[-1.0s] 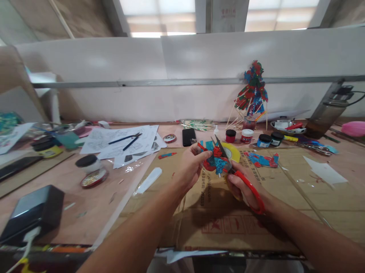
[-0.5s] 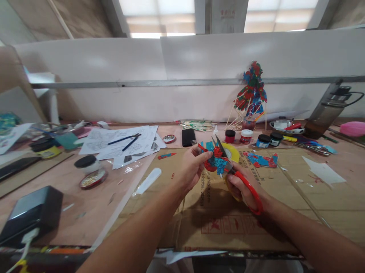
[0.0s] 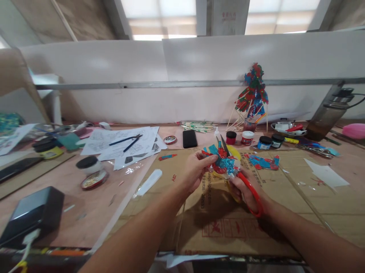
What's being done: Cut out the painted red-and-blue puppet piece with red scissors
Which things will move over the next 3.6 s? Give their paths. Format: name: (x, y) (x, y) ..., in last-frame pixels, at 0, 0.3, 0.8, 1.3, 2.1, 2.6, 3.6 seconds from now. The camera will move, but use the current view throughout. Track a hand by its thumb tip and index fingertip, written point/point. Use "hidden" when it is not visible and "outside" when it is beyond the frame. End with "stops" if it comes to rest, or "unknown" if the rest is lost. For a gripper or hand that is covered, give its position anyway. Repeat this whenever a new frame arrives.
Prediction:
red-and-blue painted puppet piece: (221, 161) (222, 160) (223, 162) (224, 162) (211, 157) (210, 158) (207, 156)
left hand: (221, 157)/(216, 158) (221, 156)/(217, 159) (224, 159)/(219, 160) (223, 159)/(219, 160) (214, 151)/(208, 150) (215, 151)/(207, 152) (212, 151)/(206, 151)
right hand: (228, 176)/(233, 182) (227, 178)/(231, 182) (226, 180)/(231, 181) (225, 180)/(232, 182) (225, 179)/(222, 177) (226, 179)/(223, 178) (225, 181)/(223, 181)

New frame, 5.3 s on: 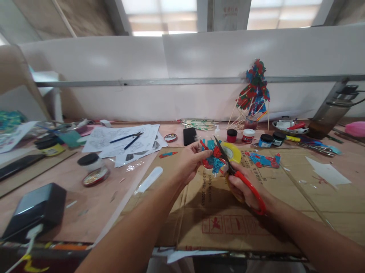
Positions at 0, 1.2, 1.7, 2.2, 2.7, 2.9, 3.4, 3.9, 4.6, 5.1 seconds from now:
red-and-blue painted puppet piece: (213, 157) (221, 159) (225, 160) (229, 159) (230, 160) (227, 159) (209, 151) (208, 154) (206, 153) (206, 152)
left hand: (217, 152)/(211, 150) (220, 156)/(216, 155) (223, 155)/(218, 158) (226, 157)/(221, 161) (227, 158)/(222, 159) (224, 155)/(219, 157) (212, 145)/(205, 146) (215, 148)/(205, 150) (215, 148)/(206, 150) (211, 146)/(205, 149)

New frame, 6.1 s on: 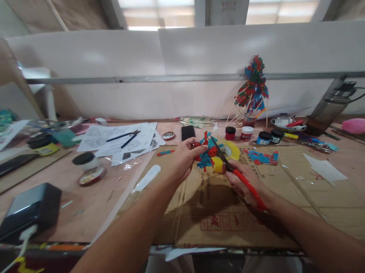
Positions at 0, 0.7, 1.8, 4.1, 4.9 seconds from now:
red-handled scissors: (230, 168) (234, 168) (237, 171) (236, 175) hidden
red-and-blue painted puppet piece: (205, 152) (214, 155) (224, 159) stops
left hand: (211, 147)/(201, 147) (215, 150)/(206, 151) (222, 150)/(214, 159) (220, 148)/(215, 151) (218, 147)/(211, 153)
right hand: (224, 174)/(223, 177) (225, 171)/(226, 174) (226, 174)/(229, 181) (225, 176)/(233, 185) unknown

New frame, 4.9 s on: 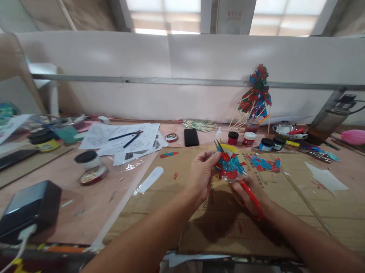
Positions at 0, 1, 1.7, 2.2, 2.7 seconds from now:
red-handled scissors: hidden (240, 182) (249, 159) (249, 164) (253, 161)
red-and-blue painted puppet piece: (229, 165) (232, 166) (222, 162) (227, 165) (230, 168)
left hand: (225, 152)/(217, 158) (226, 154)/(217, 157) (220, 151)/(214, 152) (233, 164)/(227, 158) (236, 169)/(229, 166)

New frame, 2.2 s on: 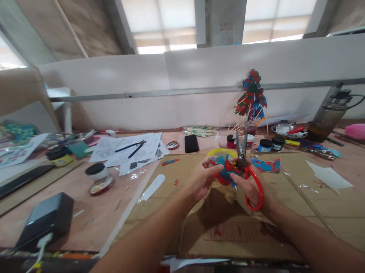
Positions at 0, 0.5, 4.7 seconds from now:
red-and-blue painted puppet piece: (223, 168) (226, 172) (209, 152)
left hand: (227, 168)/(222, 162) (230, 172)/(225, 169) (212, 159)/(212, 157)
right hand: (228, 172)/(231, 162) (229, 169)/(232, 154) unknown

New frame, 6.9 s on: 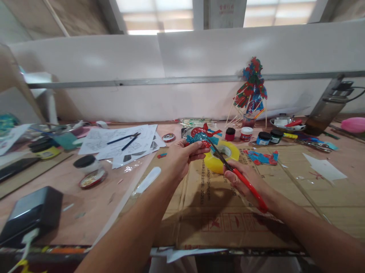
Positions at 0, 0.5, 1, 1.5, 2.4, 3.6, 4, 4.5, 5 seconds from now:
red-and-blue painted puppet piece: (201, 137) (201, 137) (203, 139) (205, 142) (205, 143) (210, 143) (212, 147) (216, 154) (220, 158)
left hand: (205, 141)/(200, 143) (205, 142)/(199, 143) (208, 144)/(201, 145) (211, 146)/(207, 145) (210, 145)/(206, 145) (213, 148)/(205, 145) (216, 149)/(211, 147) (219, 154)/(216, 154) (224, 160)/(218, 162)
right hand: (222, 172)/(226, 179) (221, 174)/(225, 180) (222, 174)/(224, 180) (222, 173)/(224, 178) (221, 174)/(223, 180) (224, 171)/(221, 175) (224, 169)/(225, 174) (227, 172)/(229, 176) (227, 177)/(234, 183)

